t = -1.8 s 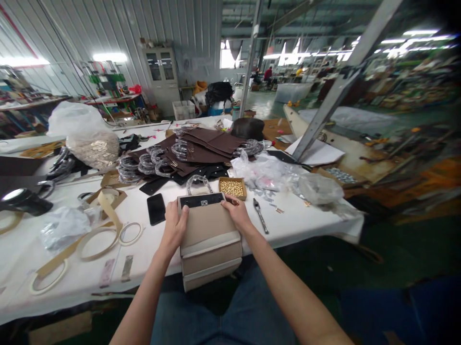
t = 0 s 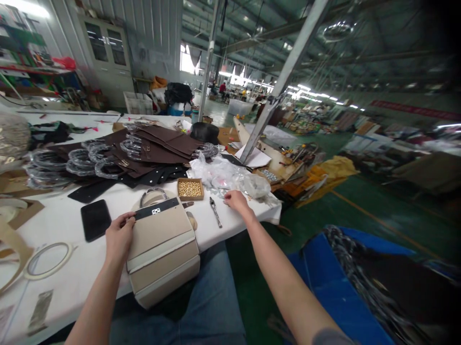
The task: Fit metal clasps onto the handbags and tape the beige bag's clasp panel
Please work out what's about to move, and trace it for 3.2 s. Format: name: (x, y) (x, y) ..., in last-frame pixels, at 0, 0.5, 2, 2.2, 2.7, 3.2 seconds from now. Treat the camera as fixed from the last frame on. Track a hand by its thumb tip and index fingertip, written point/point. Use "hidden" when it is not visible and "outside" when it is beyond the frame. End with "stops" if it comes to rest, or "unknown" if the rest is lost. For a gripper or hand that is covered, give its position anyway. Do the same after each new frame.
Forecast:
small metal clasp: (224, 198) (221, 199) (155, 216) (153, 214) (160, 209) (140, 214)
right hand: (227, 202)/(226, 198) (223, 202)/(222, 205) (158, 220)/(154, 214) (157, 220)/(153, 219) (163, 213)/(157, 208) (143, 225)/(136, 215)

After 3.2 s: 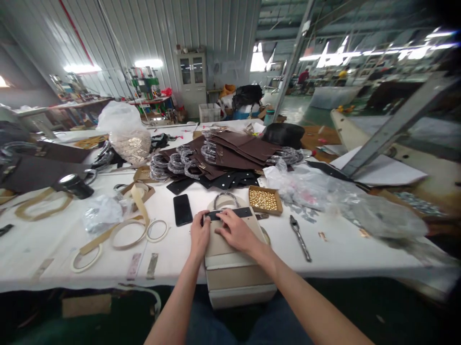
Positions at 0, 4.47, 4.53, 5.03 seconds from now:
beige handbag with black clasp panel: (235, 257) hidden (209, 220) (210, 220)

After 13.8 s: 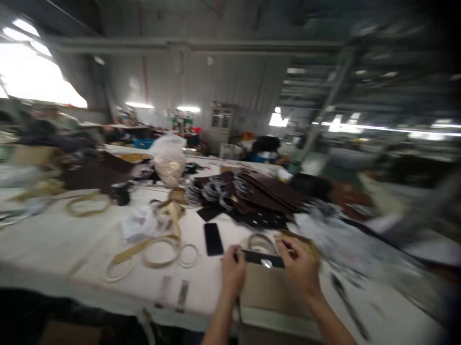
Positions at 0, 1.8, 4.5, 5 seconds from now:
beige handbag with black clasp panel: (270, 292) (273, 304) hidden hidden
small metal clasp: (277, 239) (246, 254) hidden hidden
left hand: (239, 243)/(237, 246) (248, 253)/(244, 248) unknown
right hand: (279, 241)/(275, 242) (252, 261)/(248, 256) unknown

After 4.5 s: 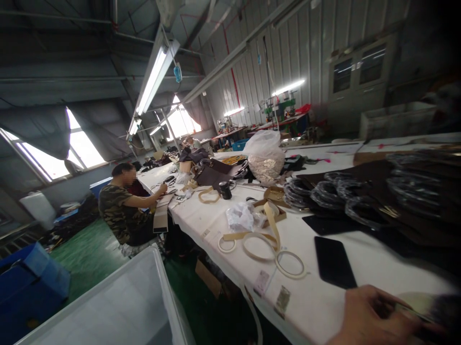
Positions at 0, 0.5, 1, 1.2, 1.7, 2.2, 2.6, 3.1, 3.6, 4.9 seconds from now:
small metal clasp: hidden hidden (423, 324) (425, 323) (433, 335) (426, 328) (429, 329) (425, 331) stops

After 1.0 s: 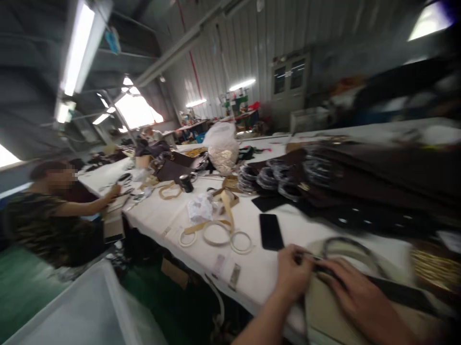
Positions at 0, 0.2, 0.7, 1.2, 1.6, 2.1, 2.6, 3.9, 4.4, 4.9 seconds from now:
beige handbag with black clasp panel: (353, 311) (366, 343) outside outside outside (358, 342) outside (360, 344) outside outside
small metal clasp: (316, 263) (317, 262) (320, 268) (317, 265) (318, 265) (316, 268) (316, 267) (316, 267) (327, 274) (321, 273)
left hand: (318, 256)/(316, 256) (316, 256)/(314, 256) (315, 260)/(314, 259) (315, 260)/(313, 258) (315, 259)/(314, 259) (315, 259)/(313, 259) (316, 260)/(314, 259) (314, 260)/(313, 260) (320, 261)/(316, 256) (326, 266)/(315, 252)

